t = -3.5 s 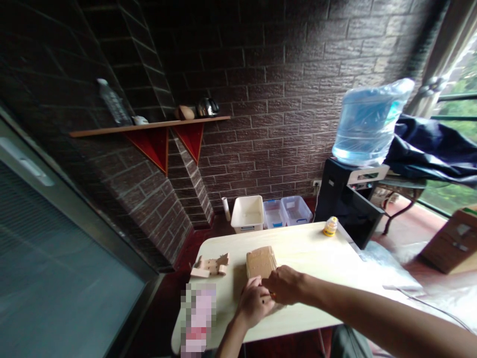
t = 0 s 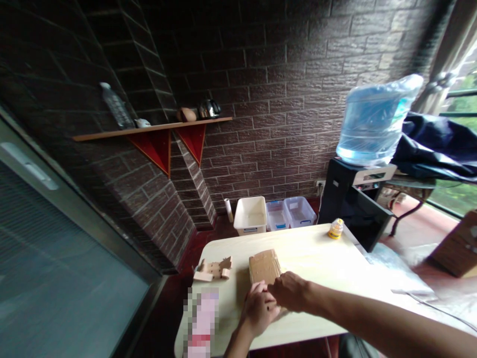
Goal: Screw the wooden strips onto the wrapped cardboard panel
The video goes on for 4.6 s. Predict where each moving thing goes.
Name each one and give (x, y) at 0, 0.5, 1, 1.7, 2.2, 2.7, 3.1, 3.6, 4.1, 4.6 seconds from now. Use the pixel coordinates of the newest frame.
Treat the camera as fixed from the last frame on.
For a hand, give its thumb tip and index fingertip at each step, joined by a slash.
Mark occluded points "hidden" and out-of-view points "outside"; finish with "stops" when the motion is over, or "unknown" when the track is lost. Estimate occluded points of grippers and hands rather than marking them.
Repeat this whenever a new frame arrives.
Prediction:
left hand: (277, 309)/(278, 309) (276, 309)/(279, 307) (276, 308)/(279, 311) (277, 309)/(278, 312) (277, 309)/(277, 307) (276, 309)/(279, 309) (276, 309)/(279, 307) (275, 308)/(279, 307) (272, 309)/(275, 294) (267, 307)/(265, 296)
right hand: (280, 298)/(276, 295) (280, 295)/(275, 293) (280, 302)/(277, 294) (280, 300)/(275, 293) (281, 295)/(276, 292) (279, 299)/(278, 295) (278, 298)/(277, 296) (281, 301)/(280, 299) (281, 307)/(270, 295) (269, 308)/(268, 303)

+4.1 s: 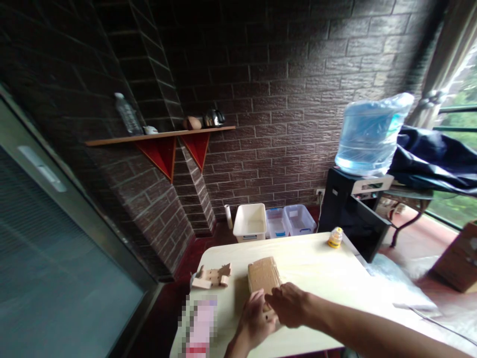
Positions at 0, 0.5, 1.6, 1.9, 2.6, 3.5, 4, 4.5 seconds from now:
left hand: (272, 318)/(274, 302) (266, 316)/(265, 304) (270, 294)/(267, 281) stops
right hand: (280, 315)/(270, 302) (268, 316)/(267, 310) (284, 276)/(277, 285) (279, 283)/(271, 284) (281, 288)/(284, 291) (285, 287)/(284, 286) (285, 290)/(285, 288) unknown

